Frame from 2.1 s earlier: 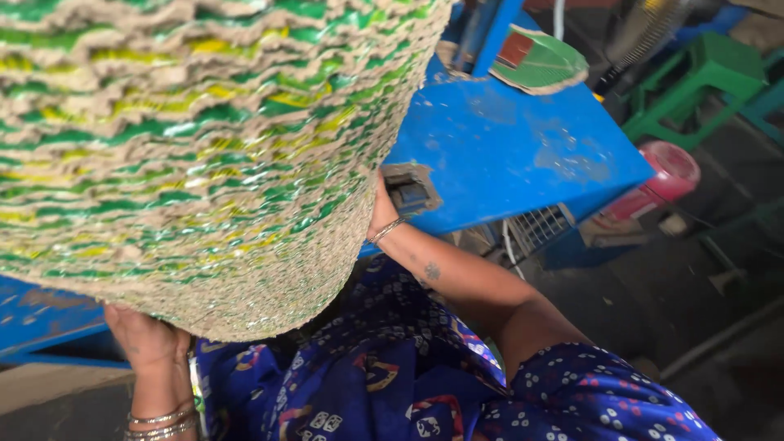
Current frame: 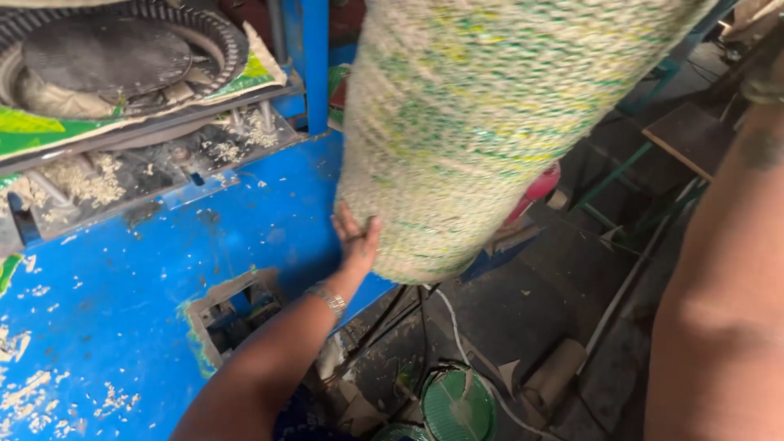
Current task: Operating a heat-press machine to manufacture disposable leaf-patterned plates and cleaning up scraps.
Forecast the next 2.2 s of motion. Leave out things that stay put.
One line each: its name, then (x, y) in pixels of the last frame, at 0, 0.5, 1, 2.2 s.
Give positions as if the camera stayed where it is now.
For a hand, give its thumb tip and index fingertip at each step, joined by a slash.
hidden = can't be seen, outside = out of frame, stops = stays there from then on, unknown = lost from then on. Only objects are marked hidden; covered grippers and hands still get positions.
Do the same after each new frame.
tall stack of pressed leaf-patterned plates: (478, 129) (496, 96) (469, 156) (469, 156)
small green leaf-patterned plate: hidden hidden outside (176, 30)
left hand: (380, 221)/(339, 203) (401, 192)/(365, 180) (17, 161)/outside outside

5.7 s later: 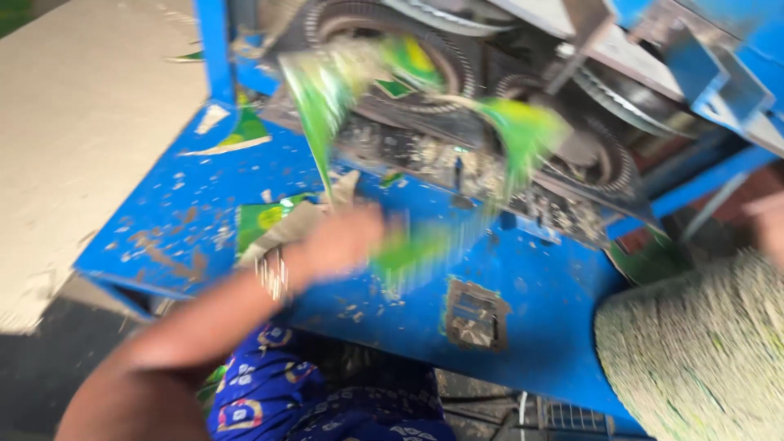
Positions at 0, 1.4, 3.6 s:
green cut-out sheet scrap: (423, 159) (350, 187) (350, 187)
green leaf-patterned sheet: hidden outside (269, 283)
left hand: (371, 245)/(396, 229) (100, 273)/(84, 263) (43, 343)/(34, 356)
right hand: (636, 296)/(650, 248) (170, 214)/(119, 193) (485, 331)/(498, 313)

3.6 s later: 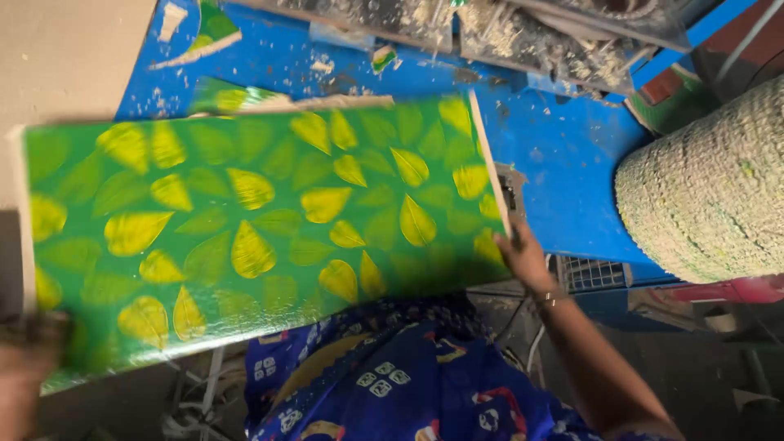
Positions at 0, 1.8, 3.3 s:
green leaf-patterned sheet: (263, 227) outside hidden
left hand: (58, 321)/(55, 334) outside outside
right hand: (494, 238)/(505, 219) (763, 75)/(748, 67) (677, 137)/(674, 137)

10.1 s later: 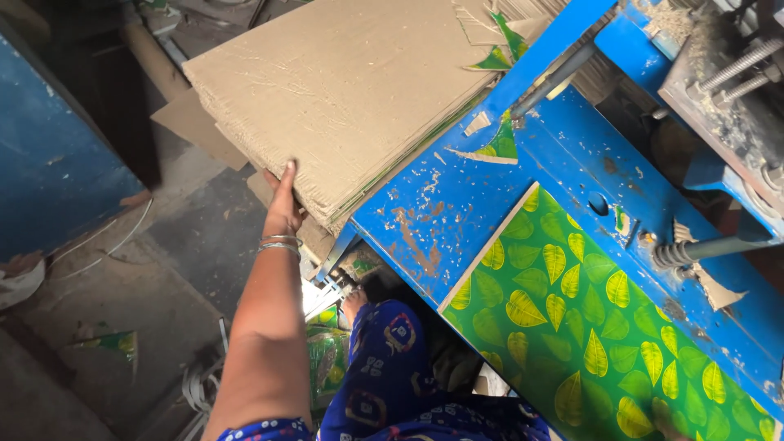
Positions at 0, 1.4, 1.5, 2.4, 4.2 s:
large green leaf-patterned plate: hidden outside outside (714, 238) hidden
small green leaf-patterned plate: hidden outside outside (741, 410) hidden
left hand: (293, 159)/(263, 169) outside outside (602, 357)/(621, 290) (733, 285)/outside
right hand: outside/(697, 411) outside outside outside unknown

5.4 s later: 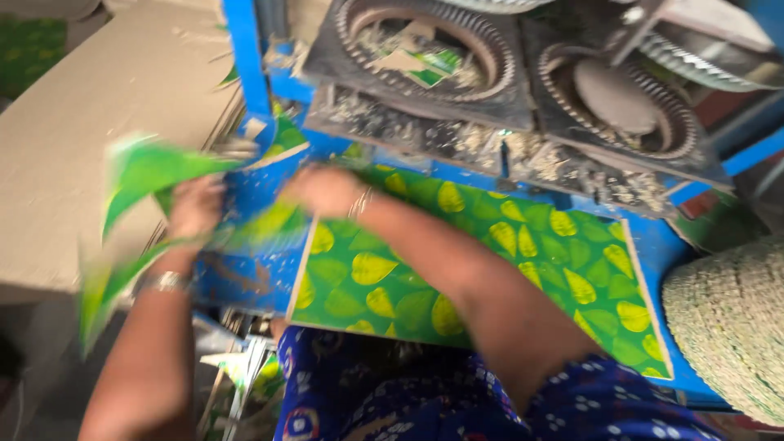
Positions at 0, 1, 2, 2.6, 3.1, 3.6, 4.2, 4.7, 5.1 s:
green leaf-patterned sheet: (478, 269) (484, 290) (584, 254) (502, 6) (544, 24) (545, 16) (477, 50) (456, 58) (458, 60)
bunch of green sheet offcuts: (178, 214) (255, 180) stops
left hand: (207, 202)/(199, 192) (298, 311)/(277, 284) (149, 171)/(132, 150) outside (310, 10)/outside (263, 53)/(244, 13) (280, 77)/(256, 46) (262, 67)/(243, 46) (280, 77)/(246, 48)
right hand: (311, 207)/(292, 197) (694, 378)/(697, 369) outside (740, 120)/(735, 117) outside/(774, 175) (733, 183)/(737, 173) (709, 175)/(713, 172) (713, 175)/(709, 170) (714, 181)/(709, 162)

